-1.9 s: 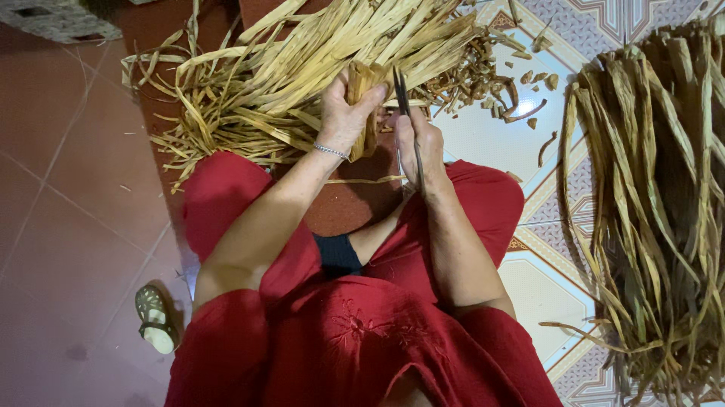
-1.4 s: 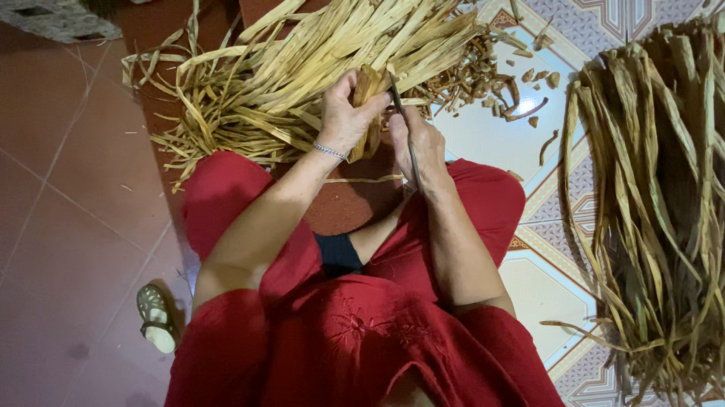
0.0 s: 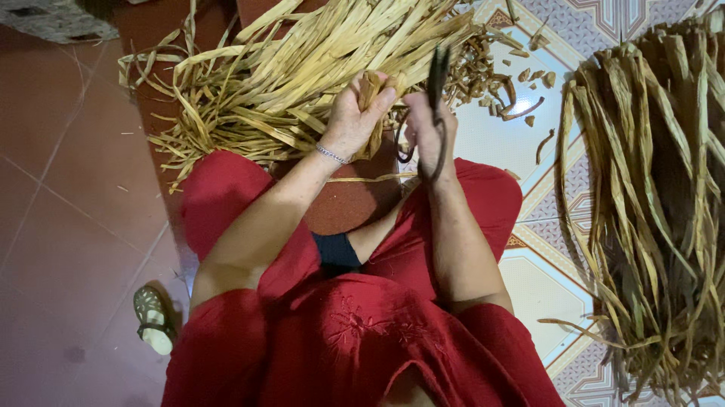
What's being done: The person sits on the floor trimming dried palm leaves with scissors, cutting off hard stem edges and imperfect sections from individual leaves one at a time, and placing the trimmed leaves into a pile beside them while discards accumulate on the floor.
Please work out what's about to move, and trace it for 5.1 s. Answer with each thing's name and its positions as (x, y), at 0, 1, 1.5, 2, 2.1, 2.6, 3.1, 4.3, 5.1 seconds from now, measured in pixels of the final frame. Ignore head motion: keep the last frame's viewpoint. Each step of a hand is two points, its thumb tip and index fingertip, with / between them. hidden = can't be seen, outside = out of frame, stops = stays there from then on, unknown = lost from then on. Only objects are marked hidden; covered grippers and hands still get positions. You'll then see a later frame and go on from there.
black metal scissors: (434, 102) (411, 114) (576, 105) (659, 185) (669, 213) outside outside (427, 87) (443, 93)
bunch of dried palm leaves: (372, 111) (384, 118) (420, 100) (482, 125) (495, 148) (539, 195) (544, 214) (336, 166) (330, 156)
left hand: (392, 96)/(386, 86) (408, 128)/(403, 74) (384, 138)/(386, 140) (439, 166)/(451, 134) (442, 145)/(459, 128) (411, 125)/(429, 133) (384, 106)/(398, 101) (324, 38)/(331, 28) (345, 47)/(337, 28)
right hand: (421, 98)/(409, 105) (388, 122)/(394, 112) (550, 97)/(548, 95) (699, 156)/(674, 128) (707, 193)/(690, 165) outside outside (426, 93)/(418, 99) (445, 91)/(420, 99)

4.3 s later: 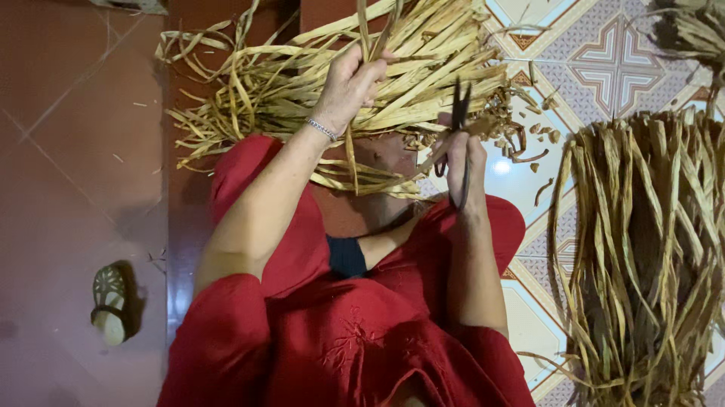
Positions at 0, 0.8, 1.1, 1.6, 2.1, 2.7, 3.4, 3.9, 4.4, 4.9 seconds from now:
black metal scissors: (458, 127) (465, 135) (424, 127) (438, 127) (429, 132) (447, 126) (455, 125) (473, 128) (461, 122) (477, 125)
bunch of dried palm leaves: (362, 179) (350, 180) (350, 182) (350, 182) (348, 185) (343, 185) stops
left hand: (382, 66)/(388, 60) (396, 78)/(391, 61) (401, 95)/(398, 76) (407, 96)/(405, 86) (405, 107)/(404, 99) (402, 91)/(403, 108) (404, 109)/(394, 122) (401, 108)/(388, 122) (403, 122)/(397, 134) (393, 91)/(396, 111)
right hand: (458, 131)/(446, 135) (469, 133)/(441, 137) (430, 127)/(409, 124) (441, 129)/(420, 133) (430, 133)/(420, 124) (455, 128)/(431, 121) (462, 127)/(437, 120) (489, 126)/(450, 128) (473, 128)/(445, 115) (472, 125)/(455, 130)

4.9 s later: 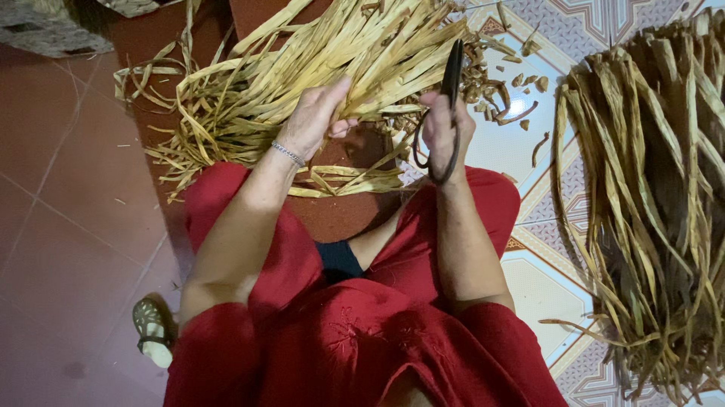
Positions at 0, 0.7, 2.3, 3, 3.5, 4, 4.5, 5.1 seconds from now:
black metal scissors: (449, 96) (410, 112) outside outside outside (521, 117) (455, 85) (442, 85)
bunch of dried palm leaves: (328, 181) (346, 178) outside (657, 251) hidden hidden hidden hidden
left hand: (346, 82)/(358, 101) (382, 118)/(387, 110) (285, 107)/(281, 86) (299, 121)/(299, 102) (321, 96)/(322, 85) (278, 53)/(271, 57) (326, 71)/(317, 58) (303, 48)/(292, 33)
right hand: (441, 98)/(427, 106) (391, 118)/(389, 121) outside outside/(724, 400) outside (528, 104)/(511, 109) (440, 76)/(440, 79) (427, 74)/(426, 81)

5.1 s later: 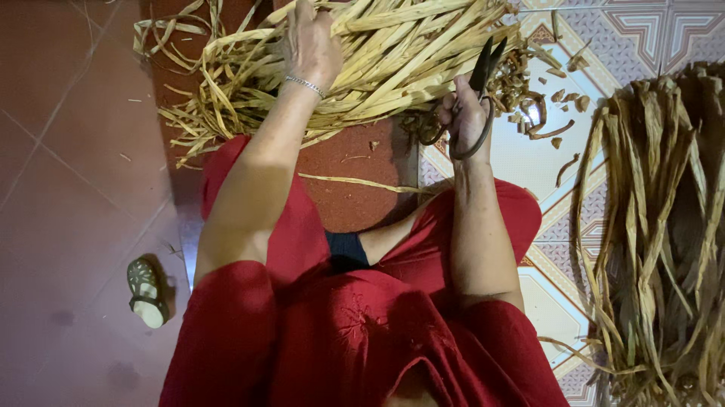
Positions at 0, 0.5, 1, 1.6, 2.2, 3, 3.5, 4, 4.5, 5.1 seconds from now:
black metal scissors: (475, 90) (456, 89) (424, 99) (437, 89) (433, 94) (433, 97) (461, 88) (436, 93) stops
bunch of dried palm leaves: (351, 25) (418, 113) (396, 109) (378, 109) (375, 100) (371, 99) (371, 102) (369, 96) stops
left hand: (337, 30)/(328, 13) (399, 132)/(399, 126) (393, 53)/(395, 48) (400, 64)/(398, 60) (410, 76)/(404, 72) (408, 76)/(405, 73) (410, 85)/(407, 75) (402, 65)/(398, 65) (409, 76)/(399, 66) (409, 79)/(400, 73)
right hand: (462, 77)/(459, 83) (432, 85)/(436, 85) (394, 118)/(401, 88) (433, 93)/(421, 82) (435, 96)/(421, 88) (437, 99)/(420, 93) (474, 91)/(438, 100) (439, 96)/(425, 87) (432, 96)/(431, 85) (446, 93)/(427, 108)

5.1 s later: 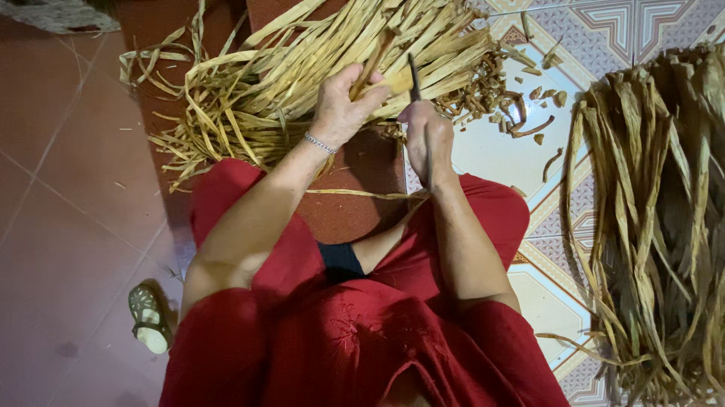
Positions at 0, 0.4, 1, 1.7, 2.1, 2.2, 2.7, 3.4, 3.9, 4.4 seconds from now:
black metal scissors: (417, 102) (424, 98) (412, 105) (458, 86) (427, 101) (431, 99) (491, 102) (656, 245) outside outside
bunch of dried palm leaves: (347, 111) (353, 113) (356, 118) (361, 114) (368, 126) (368, 135) (398, 117) (497, 173) (529, 209) (546, 229)
left hand: (386, 92)/(377, 87) (379, 83)/(387, 88) (387, 91)/(395, 93) (369, 75)/(380, 70) (390, 95)/(390, 84) (396, 100)/(398, 94) (399, 121)/(404, 101) (388, 128)/(397, 120) (366, 128)/(380, 122) (362, 110)/(377, 99)
right hand: (423, 103)/(407, 118) (427, 98)/(413, 101) (413, 110)/(405, 103) (453, 87)/(428, 87) (404, 105)/(399, 115) (409, 106)/(403, 114) (468, 92)/(465, 106) (686, 229)/(658, 226) outside/(723, 298) outside

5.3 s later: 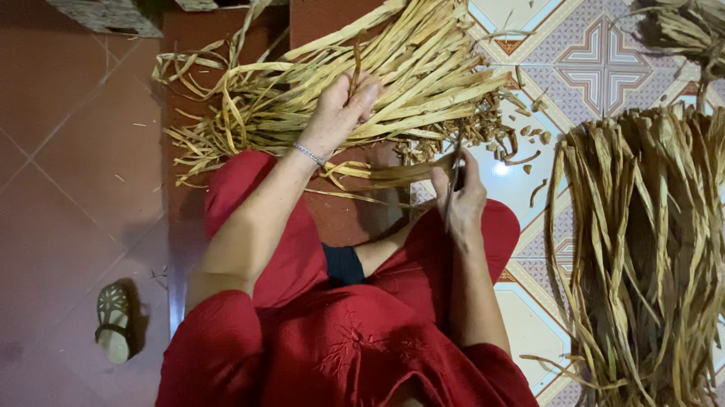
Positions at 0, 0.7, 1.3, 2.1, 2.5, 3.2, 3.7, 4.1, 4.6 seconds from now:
black metal scissors: (457, 167) (409, 127) (408, 130) (484, 131) (410, 144) (416, 132) (403, 100) (401, 117) (427, 107)
bunch of dried palm leaves: (357, 172) (358, 166) (361, 166) (351, 169) (348, 169) stops
left hand: (378, 87)/(379, 86) (382, 110)/(390, 104) (380, 110)/(389, 106) (383, 102)/(383, 102) (374, 98)/(374, 98) (357, 86)/(361, 93) (342, 83)/(352, 96) (336, 81)/(349, 92) (336, 88)/(345, 102)
right hand: (434, 168)/(458, 147) (390, 142)/(412, 115) (395, 143)/(406, 118) (504, 137)/(466, 125) (415, 144)/(398, 148) (439, 118)/(394, 129) (433, 86)/(383, 96) (426, 105)/(381, 115) (455, 99)/(411, 109)

